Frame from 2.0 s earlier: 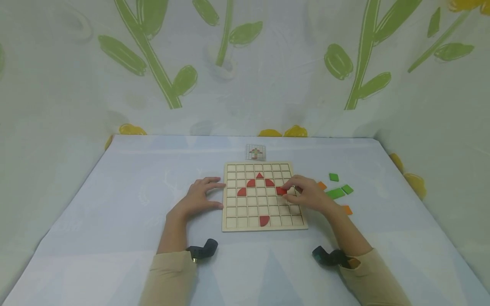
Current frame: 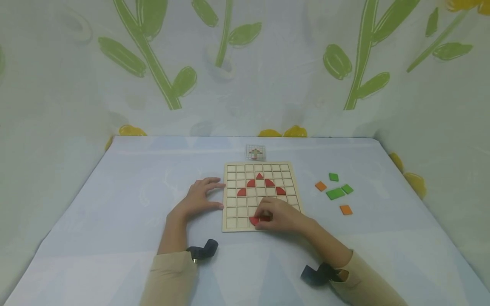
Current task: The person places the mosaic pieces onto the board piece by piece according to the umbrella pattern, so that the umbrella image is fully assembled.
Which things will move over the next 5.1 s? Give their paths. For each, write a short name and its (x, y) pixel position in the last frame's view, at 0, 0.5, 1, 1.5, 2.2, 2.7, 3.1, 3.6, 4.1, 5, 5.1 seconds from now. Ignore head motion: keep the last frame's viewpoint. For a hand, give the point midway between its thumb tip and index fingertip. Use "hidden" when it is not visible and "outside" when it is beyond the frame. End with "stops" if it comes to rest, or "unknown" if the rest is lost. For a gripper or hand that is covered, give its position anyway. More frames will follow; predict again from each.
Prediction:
right hand: (254, 225) (257, 224) (261, 217) (271, 207) (286, 194) (296, 188) (307, 184) (316, 183) (319, 186) stops

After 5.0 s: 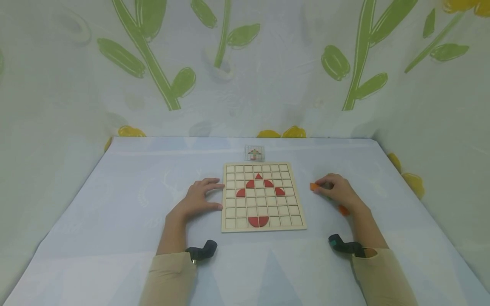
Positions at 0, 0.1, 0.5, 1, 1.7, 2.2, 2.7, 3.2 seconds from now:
orange square tile: (314, 186) (314, 186) (309, 186) (303, 185) (292, 184) (280, 185) (269, 186) (263, 190)
right hand: (315, 188) (314, 188) (310, 188) (303, 187) (292, 186) (280, 187) (269, 190) (261, 192)

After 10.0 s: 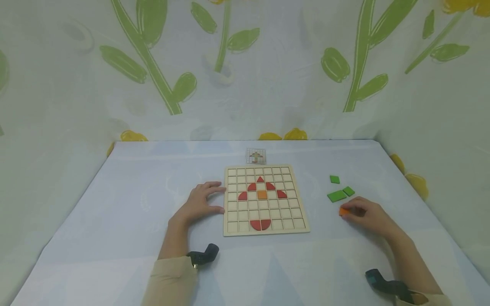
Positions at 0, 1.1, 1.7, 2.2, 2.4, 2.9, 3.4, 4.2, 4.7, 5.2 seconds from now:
orange square tile: (345, 212) (319, 204) (306, 203) (293, 203) (288, 204) (278, 208) (276, 210) (269, 211) (265, 211) (265, 214)
right hand: (342, 214) (318, 206) (303, 206) (289, 205) (284, 207) (274, 208) (273, 212) (266, 213) (263, 213) (262, 217)

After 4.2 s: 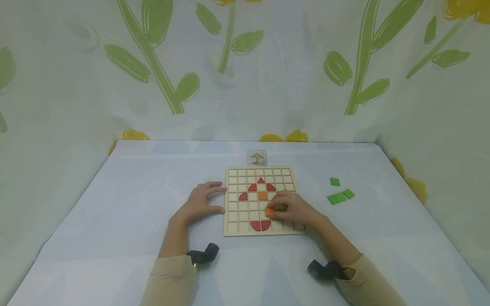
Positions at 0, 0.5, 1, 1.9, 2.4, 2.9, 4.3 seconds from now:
right hand: (266, 214) (263, 214) (262, 217) (285, 192) (305, 181) (323, 179) (325, 178)

